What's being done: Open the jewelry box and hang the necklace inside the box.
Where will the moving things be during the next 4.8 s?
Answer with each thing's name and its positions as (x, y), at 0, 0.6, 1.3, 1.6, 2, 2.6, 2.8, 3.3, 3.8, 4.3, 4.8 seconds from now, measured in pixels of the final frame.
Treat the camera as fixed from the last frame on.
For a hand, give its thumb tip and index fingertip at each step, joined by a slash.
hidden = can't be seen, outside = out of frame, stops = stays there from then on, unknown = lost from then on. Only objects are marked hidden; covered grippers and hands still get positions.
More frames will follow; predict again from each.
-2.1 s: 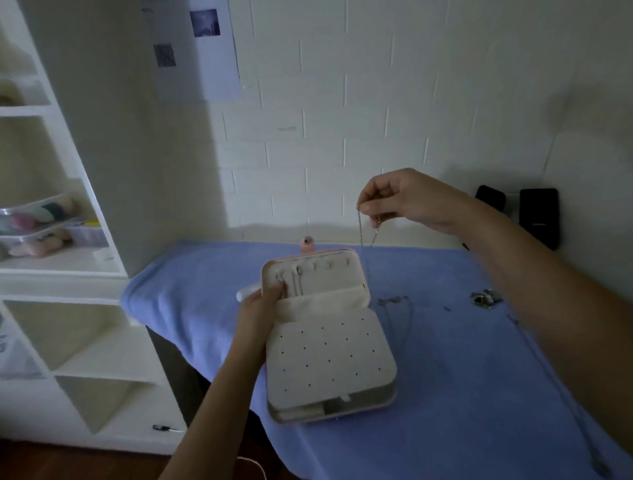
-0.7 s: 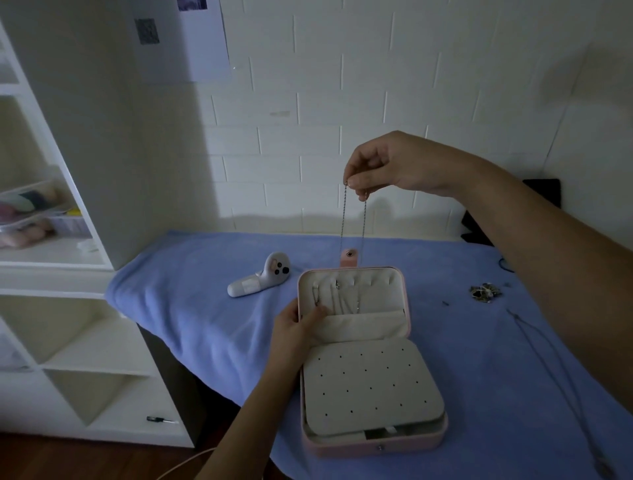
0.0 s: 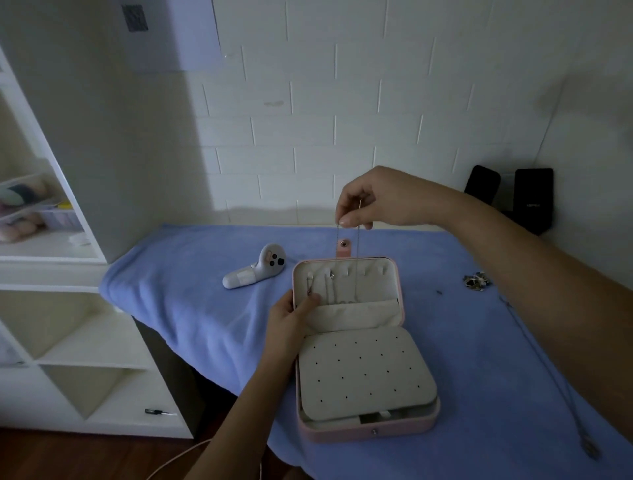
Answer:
pink jewelry box: (361, 346) (361, 348) (361, 348) (360, 348) (361, 349) (363, 349) (363, 349) (360, 349) (359, 350) (349, 338) (353, 339)
short sparkly silver chain: (348, 259) (353, 249) (355, 242) (350, 271) (347, 291) (347, 288) (348, 289) (346, 289) (343, 288) stops
left hand: (318, 294)/(322, 304) (316, 293)/(317, 305) (316, 293)/(314, 306) (315, 294)/(314, 307) (315, 294)/(315, 307) (316, 294)/(315, 308) (316, 293)/(316, 306) (315, 293)/(314, 306) (315, 294)/(319, 305) (302, 282)/(306, 286) (306, 289)/(306, 299)
right hand: (342, 226)/(339, 225) (350, 206)/(347, 205) (351, 197)/(348, 197) (346, 235)/(343, 233) (341, 270)/(340, 266) (343, 261)/(344, 259) (346, 261)/(351, 262) (347, 273)/(344, 262) (338, 296)/(343, 292) (342, 310)/(350, 309) (363, 288)/(362, 289)

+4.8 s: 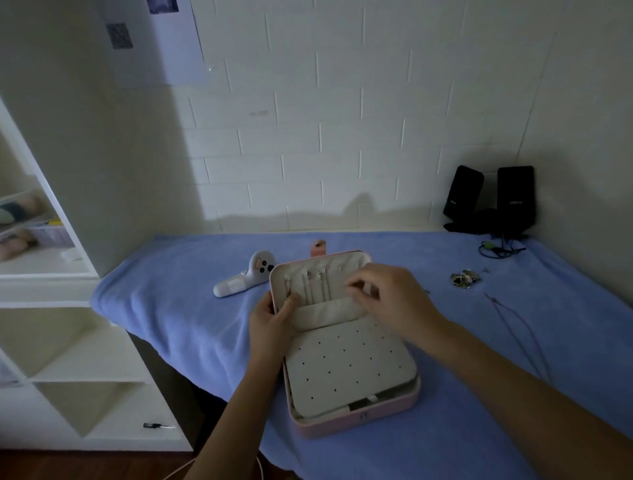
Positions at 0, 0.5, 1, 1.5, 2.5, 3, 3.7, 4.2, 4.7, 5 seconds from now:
thin silver necklace with small pendant: hidden (385, 297) (386, 288) (387, 232) (363, 193) (349, 220) (348, 255) (351, 272) (348, 288) (345, 288)
right hand: (349, 290)/(348, 291) (378, 282)/(372, 274) (379, 263)/(380, 268) (377, 172)/(371, 174) (337, 92)/(334, 96) (333, 134)/(329, 138) (332, 189)/(328, 192) (336, 227)/(333, 232) (337, 263)/(335, 262) (339, 266)/(335, 264)

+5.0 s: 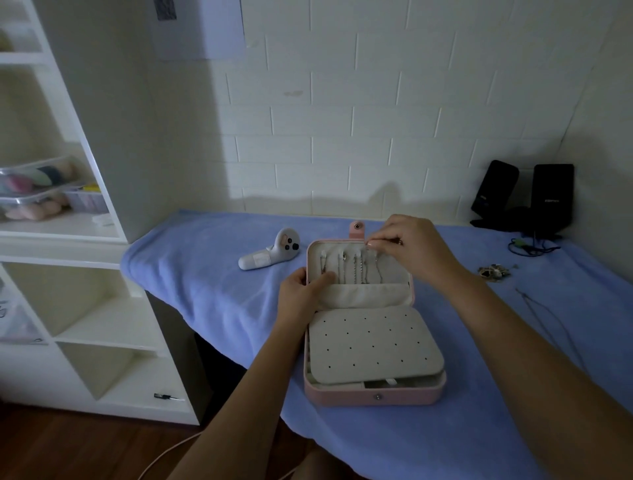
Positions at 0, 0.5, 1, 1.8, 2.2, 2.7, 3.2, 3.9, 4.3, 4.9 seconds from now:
long necklace with dark oval pendant: (552, 327) (552, 327) (552, 327) (552, 327) (568, 357) (574, 354) (507, 272) (448, 240) (441, 219) (411, 200)
right hand: (369, 244)/(365, 242) (372, 247)/(373, 244) (359, 264)/(368, 274) (529, 300)/(519, 293) (520, 294)/(526, 302) (520, 264)/(520, 271) (473, 168)/(475, 171) (404, 158)/(413, 158) (413, 119)/(417, 126) (398, 121)/(382, 119)

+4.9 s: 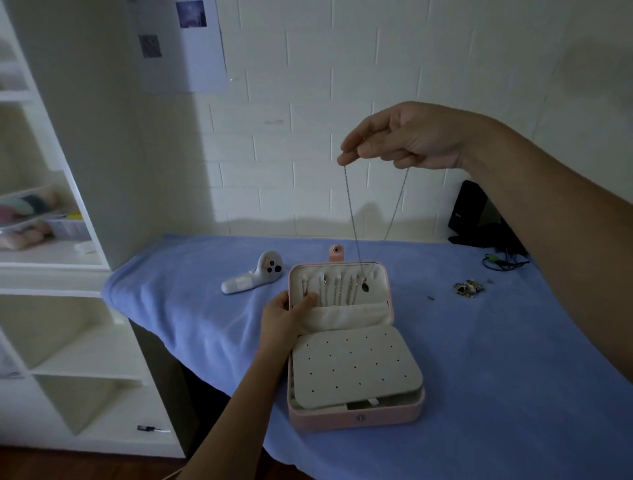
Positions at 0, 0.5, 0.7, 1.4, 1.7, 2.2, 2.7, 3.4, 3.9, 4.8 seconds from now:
pink jewelry box: (351, 343) (351, 343) (351, 344) (351, 344) (351, 350) (355, 358) (360, 352) (358, 346) stops
long necklace with dark oval pendant: (370, 230) (370, 246) (368, 251) (377, 247) (381, 256) (374, 256) (365, 250) (382, 253) (370, 251) (378, 277)
left hand: (314, 295)/(312, 301) (314, 295)/(312, 300) (314, 295)/(313, 300) (322, 298)/(315, 296) (329, 297)/(295, 260) (377, 314)/(358, 312) (377, 308)/(347, 309) (367, 306)/(344, 313) stops
right hand: (362, 154)/(347, 153) (362, 178)/(347, 181) (364, 185)/(350, 187) (369, 177)/(358, 175) (371, 192)/(360, 192) (364, 203)/(355, 203) (356, 194)/(344, 193) (370, 206)/(360, 203) (373, 200)/(363, 193) (372, 250)/(365, 245)

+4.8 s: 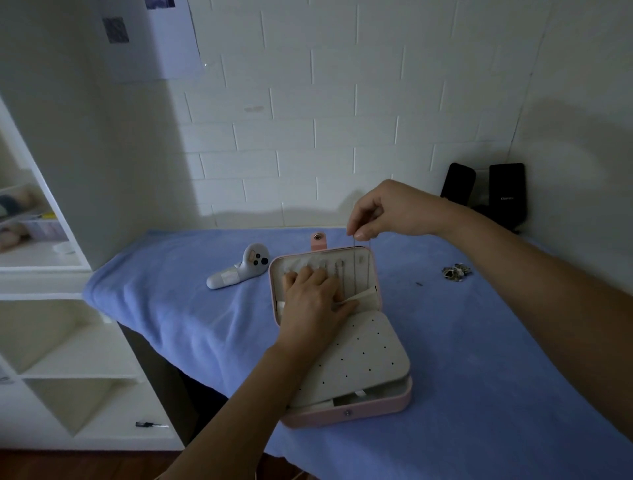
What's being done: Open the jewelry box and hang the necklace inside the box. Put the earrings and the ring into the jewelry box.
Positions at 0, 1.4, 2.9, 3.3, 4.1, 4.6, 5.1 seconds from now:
pink jewelry box: (345, 337) (346, 338) (339, 348) (338, 348) (331, 341) (378, 334) (398, 345)
long necklace with dark oval pendant: (361, 267) (359, 279) hidden (369, 301) hidden hidden hidden
silver ring cluster with pale beads: hidden hidden hidden hidden (418, 287) (421, 268) (398, 271)
left hand: (353, 296)/(333, 304) (355, 297)/(332, 306) (364, 299)/(357, 309) (328, 360)/(324, 323) (305, 301)/(285, 317) (327, 287)/(335, 300) (395, 283)/(394, 270)
right hand: (356, 239)/(348, 234) (353, 263)/(354, 255) (442, 288)/(440, 287) (419, 294)/(414, 295) (413, 289)/(410, 281) (420, 259)/(410, 259) (407, 272)/(393, 266)

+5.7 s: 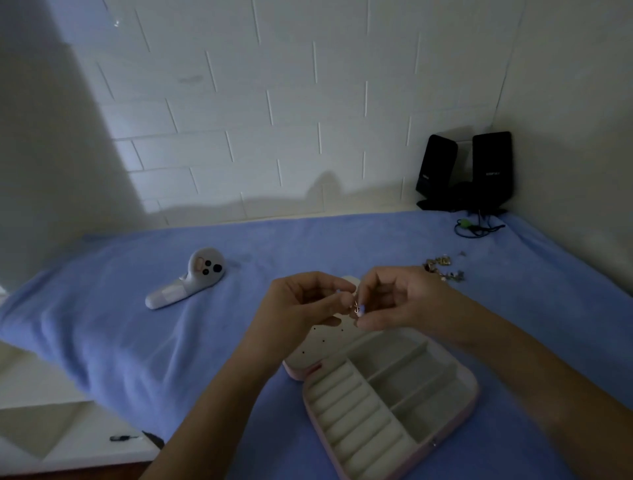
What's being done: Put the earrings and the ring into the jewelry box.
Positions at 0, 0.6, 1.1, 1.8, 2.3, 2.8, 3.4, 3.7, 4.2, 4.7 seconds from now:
pink jewelry box: (374, 374) (374, 374) (374, 374) (369, 368) (372, 340) (368, 308) (358, 321) (361, 338) (362, 349) (362, 349)
silver ring cluster with pale beads: (357, 307) (345, 316) (341, 354) (355, 383) (354, 395) (341, 385) (331, 378) (326, 375) (319, 371) (319, 371)
left hand: (350, 299)/(353, 293) (345, 319)/(327, 308) (304, 344)/(296, 360) (354, 389)/(357, 394) (356, 401)/(365, 384) (346, 382)/(349, 342) (314, 347)/(336, 353) (314, 346)/(323, 377) (298, 328)/(285, 340) (312, 359)/(330, 367)
right hand: (357, 327)/(360, 310) (345, 320)/(339, 303) (350, 342)/(344, 337) (349, 359)/(342, 367) (345, 372)/(338, 377) (331, 354)/(332, 357) (315, 329)/(311, 339) (312, 351)/(312, 344) (443, 273)/(436, 273) (454, 285)/(438, 281)

